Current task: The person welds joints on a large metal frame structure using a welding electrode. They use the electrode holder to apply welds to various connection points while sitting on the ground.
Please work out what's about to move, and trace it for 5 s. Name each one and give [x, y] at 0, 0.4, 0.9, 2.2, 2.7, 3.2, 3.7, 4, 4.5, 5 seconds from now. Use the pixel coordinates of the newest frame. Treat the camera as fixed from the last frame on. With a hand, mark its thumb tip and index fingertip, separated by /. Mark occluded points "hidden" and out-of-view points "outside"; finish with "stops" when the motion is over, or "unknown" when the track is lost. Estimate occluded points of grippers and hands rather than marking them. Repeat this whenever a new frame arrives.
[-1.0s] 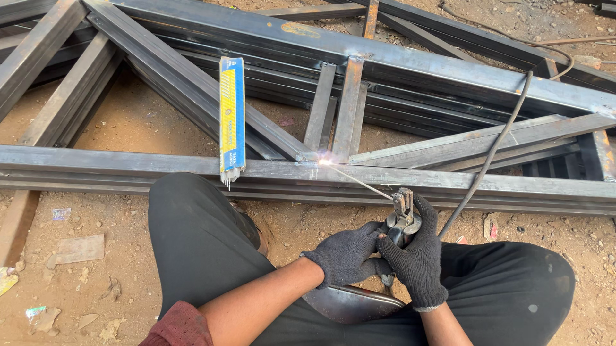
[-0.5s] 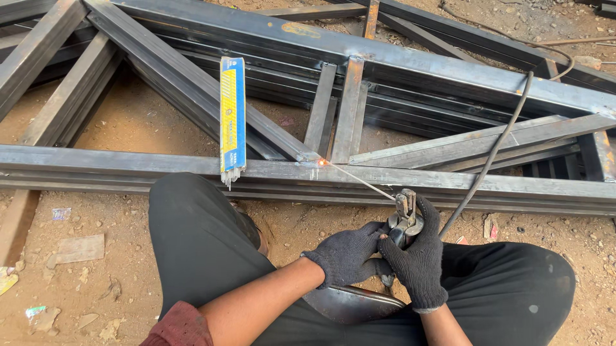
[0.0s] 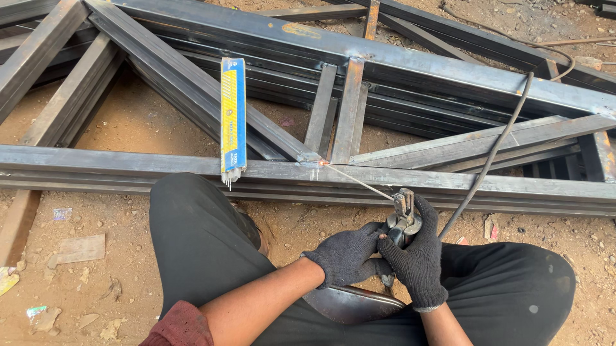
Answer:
electrode holder with welding rod: [403, 221] [414, 234] [411, 226] stops
left hand: [390, 269]/[388, 237] [393, 273]/[398, 230] [387, 274]/[378, 246] [387, 271]/[382, 241] [388, 276]/[384, 238] [389, 275]/[378, 245] [389, 273]/[382, 246] [387, 274]/[378, 249] [387, 273]/[375, 249] [386, 273]/[382, 246]
right hand: [377, 236]/[414, 199] [414, 219]/[416, 211] [387, 239]/[422, 208] [388, 234]/[422, 205] [382, 237]/[415, 207] [381, 236]/[413, 205] [387, 236]/[422, 207] [381, 235]/[415, 205] [380, 236]/[413, 207] [383, 238]/[421, 206]

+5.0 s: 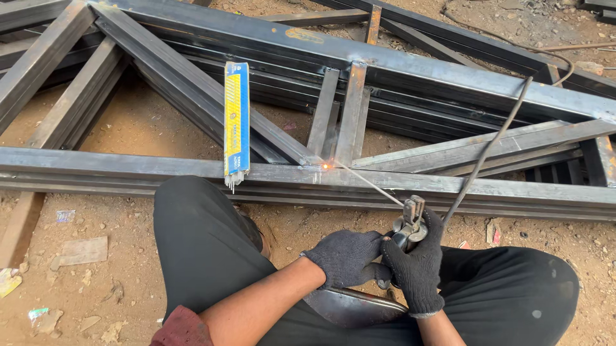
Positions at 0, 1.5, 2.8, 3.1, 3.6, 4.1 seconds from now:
electrode holder with welding rod: [410, 228] [406, 227] [404, 226] [403, 227] [402, 227] [437, 230]
left hand: [388, 276]/[384, 249] [388, 277]/[380, 254] [385, 277]/[378, 255] [385, 278]/[377, 254] [385, 276]/[376, 254] [395, 280]/[398, 232]
right hand: [385, 241]/[423, 210] [381, 241]/[416, 209] [379, 240]/[414, 209] [379, 241]/[414, 210] [377, 242]/[411, 211] [424, 229]/[451, 211]

